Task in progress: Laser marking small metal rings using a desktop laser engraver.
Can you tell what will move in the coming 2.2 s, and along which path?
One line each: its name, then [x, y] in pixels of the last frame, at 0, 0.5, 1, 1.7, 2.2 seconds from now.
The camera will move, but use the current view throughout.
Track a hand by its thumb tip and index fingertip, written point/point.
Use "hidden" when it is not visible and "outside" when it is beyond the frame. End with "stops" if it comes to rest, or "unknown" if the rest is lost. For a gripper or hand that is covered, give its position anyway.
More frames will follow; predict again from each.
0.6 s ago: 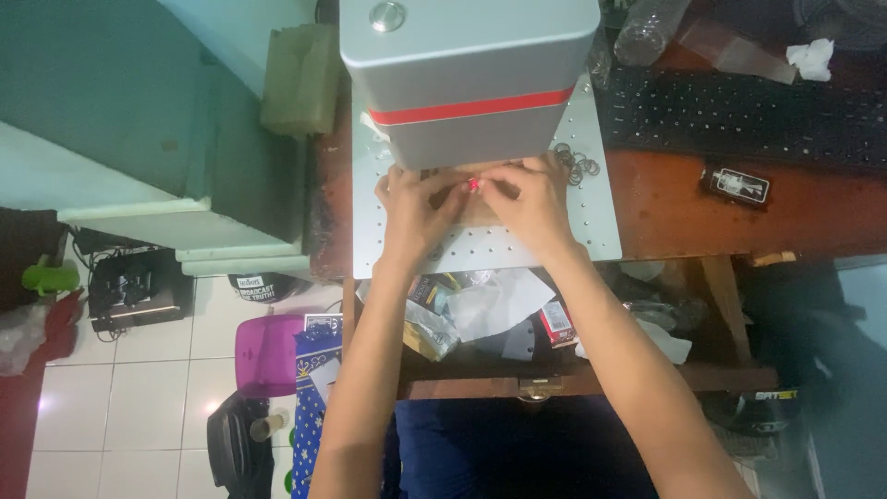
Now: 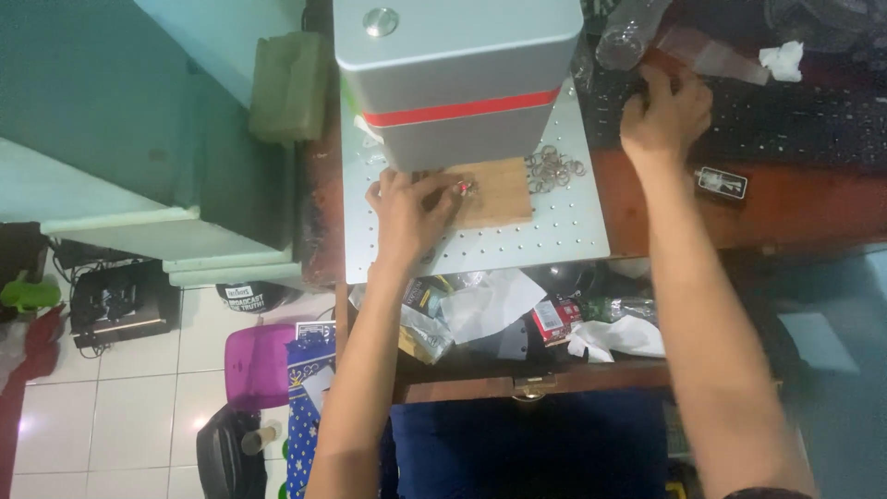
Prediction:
right hand: [644, 100]/[642, 72] [547, 125]/[545, 110] [470, 186]/[468, 176] stops

